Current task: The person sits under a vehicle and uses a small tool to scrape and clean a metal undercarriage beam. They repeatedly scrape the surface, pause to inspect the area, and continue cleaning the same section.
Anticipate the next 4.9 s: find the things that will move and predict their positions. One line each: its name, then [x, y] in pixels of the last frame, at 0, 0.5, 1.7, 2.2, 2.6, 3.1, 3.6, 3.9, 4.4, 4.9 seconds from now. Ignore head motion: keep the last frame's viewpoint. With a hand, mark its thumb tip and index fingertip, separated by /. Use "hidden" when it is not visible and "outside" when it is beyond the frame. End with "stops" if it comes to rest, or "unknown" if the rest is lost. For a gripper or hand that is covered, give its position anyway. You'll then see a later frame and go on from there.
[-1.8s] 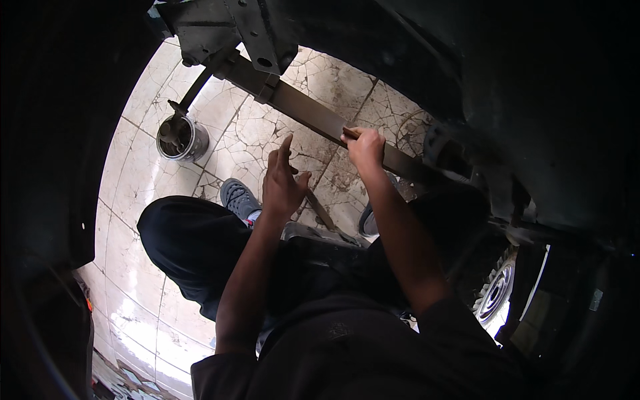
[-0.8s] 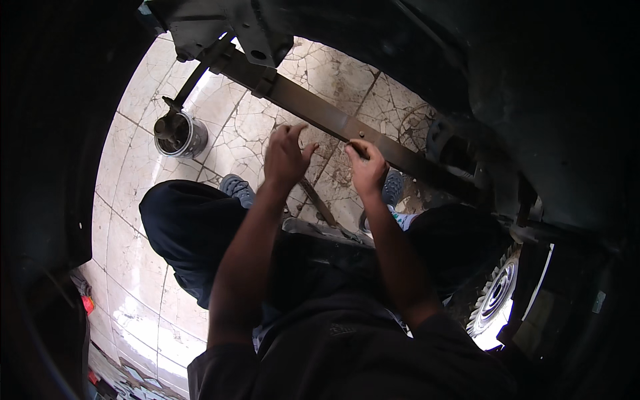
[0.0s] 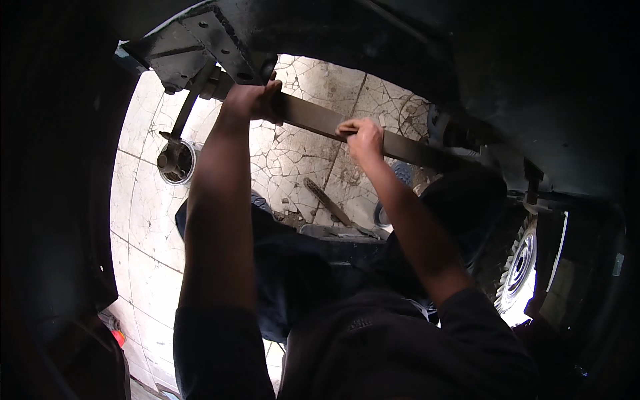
small folded piece of reddish-brown sandpaper: [346, 131] [346, 117] [362, 118] [359, 112] [350, 109] [353, 108] [338, 103] [345, 102] [373, 122] [343, 194]
left hand: [276, 124]/[280, 82] [280, 122]/[277, 91] [283, 119]/[281, 91] [279, 113]/[278, 87] [277, 117]/[275, 85] [286, 105]/[277, 81] [277, 124]/[277, 93] [282, 113]/[277, 87] [282, 122]/[279, 93] [333, 183]/[323, 164]
right hand: [344, 131]/[342, 127] [341, 116]/[343, 113] [349, 121]/[353, 118] [347, 118]/[351, 113] [338, 117]/[343, 110] [341, 116]/[345, 110] [327, 111]/[330, 106] [333, 110]/[337, 106] [358, 125]/[362, 123] [356, 186]/[340, 182]

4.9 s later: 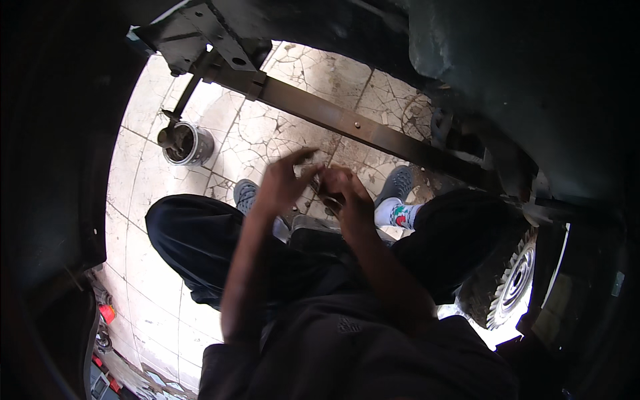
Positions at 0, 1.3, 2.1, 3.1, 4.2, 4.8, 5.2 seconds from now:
small folded piece of reddish-brown sandpaper: [331, 182] [318, 183] [309, 191] [331, 179] [309, 181] [316, 186] [324, 185]
left hand: [321, 170]/[314, 152] [305, 179]/[316, 178] [298, 179]/[312, 183] [323, 189]/[324, 171] [296, 171]/[310, 163] [308, 176]/[307, 164] [318, 182]/[318, 171]
right hand: [344, 175]/[330, 171] [330, 180]/[332, 167] [317, 189]/[318, 177] [328, 179]/[329, 169] [326, 189]/[319, 164] [323, 188]/[318, 170] [333, 181]/[331, 167]

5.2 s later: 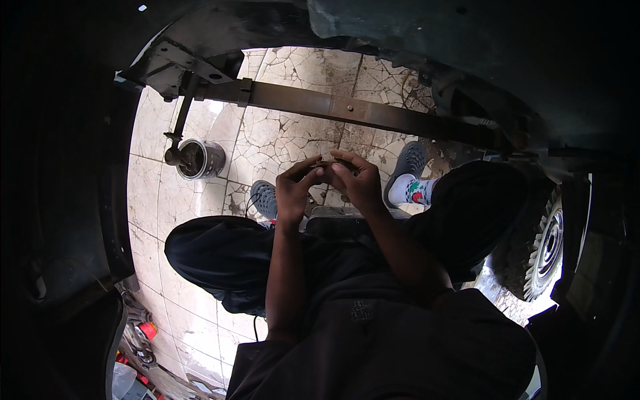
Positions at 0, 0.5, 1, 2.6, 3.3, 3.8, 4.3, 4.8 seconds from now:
small folded piece of reddish-brown sandpaper: [328, 172] [325, 172] [324, 170] [341, 176] [337, 173] [352, 161] [345, 104] [342, 111]
left hand: [321, 170]/[320, 160] [315, 166]/[321, 160] [316, 166]/[317, 158] [331, 177]/[327, 171] [330, 171]/[331, 171] [288, 155]/[291, 155] [278, 98]/[242, 100] [275, 99]/[237, 105]
right hand: [336, 167]/[333, 153] [331, 169]/[335, 155] [330, 168]/[330, 160] [329, 183]/[331, 166] [332, 182]/[331, 167] [338, 162]/[337, 151] [336, 109]/[336, 103] [337, 109]/[335, 106]

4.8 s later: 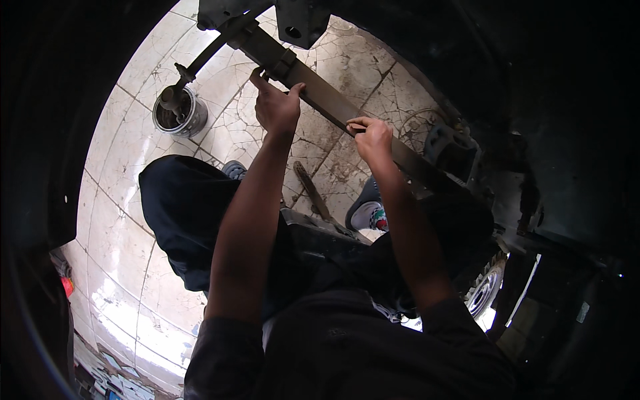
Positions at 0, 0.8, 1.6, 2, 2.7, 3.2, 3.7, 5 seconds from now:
small folded piece of reddish-brown sandpaper: [357, 127] [359, 116] [366, 111] [361, 114] [369, 115] [365, 107] [369, 110] [328, 83]
left hand: [302, 85]/[261, 72] [302, 84]/[271, 81] [304, 83]/[273, 83] [303, 84]/[273, 83] [304, 84]/[275, 78] [305, 82]/[275, 78] [302, 81]/[274, 79] [305, 85]/[267, 87]
right hand: [354, 124]/[352, 120] [354, 119]/[352, 116] [360, 113]/[359, 111] [357, 113]/[356, 111] [359, 115]/[363, 108] [356, 108]/[358, 105] [355, 109]/[356, 104] [326, 87]/[325, 81]

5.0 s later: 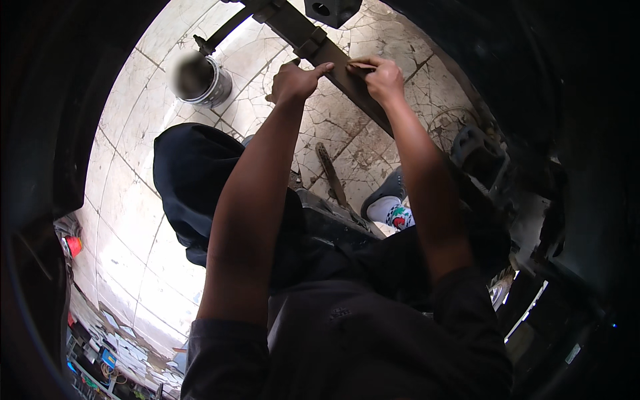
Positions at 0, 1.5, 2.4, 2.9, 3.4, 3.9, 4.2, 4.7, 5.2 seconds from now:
small folded piece of reddish-brown sandpaper: [361, 67] [385, 116] [364, 126] [362, 102] [354, 95] [353, 83] [349, 89] [344, 79] [345, 73]
left hand: [336, 67]/[297, 65] [320, 125]/[324, 113] [357, 114]/[354, 111] [358, 82]/[327, 87] [350, 75]/[331, 75] [354, 68]/[316, 72] [352, 73]/[309, 70] [343, 63]/[298, 60] [349, 57]/[300, 63]
right hand: [358, 71]/[358, 64] [386, 119]/[379, 112] [385, 148]/[371, 136] [419, 165]/[409, 153] [413, 158]/[405, 148] [419, 163]/[410, 151] [423, 160]/[417, 148] [420, 158]/[413, 146] [418, 160]/[410, 148]

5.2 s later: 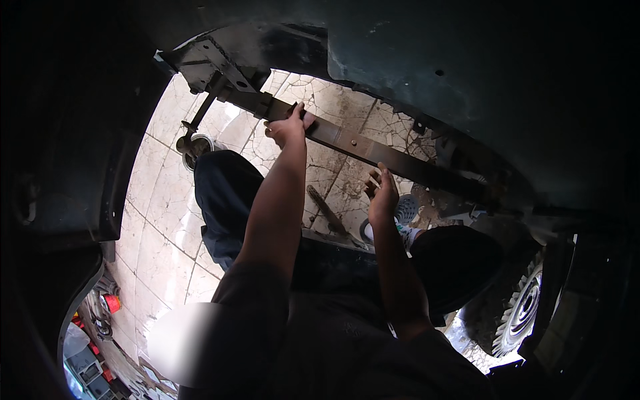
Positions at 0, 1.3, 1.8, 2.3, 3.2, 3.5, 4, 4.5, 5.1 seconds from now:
small folded piece of reddish-brown sandpaper: [307, 121] [342, 135] [338, 136] [340, 138] [311, 145] [311, 145] [325, 137] [328, 141] [327, 145]
left hand: [303, 107]/[271, 125] [338, 121]/[312, 139] [335, 122]/[305, 139] [337, 125]/[303, 140] [315, 142]/[307, 148] [321, 138]/[298, 144] [325, 124]/[320, 135] [326, 122]/[321, 132] [322, 126]/[317, 136]
right hand: [388, 171]/[381, 164] [393, 174]/[396, 171] [375, 174]/[414, 166] [372, 175]/[407, 162] [341, 130]/[349, 122] [341, 134]/[352, 130] stops

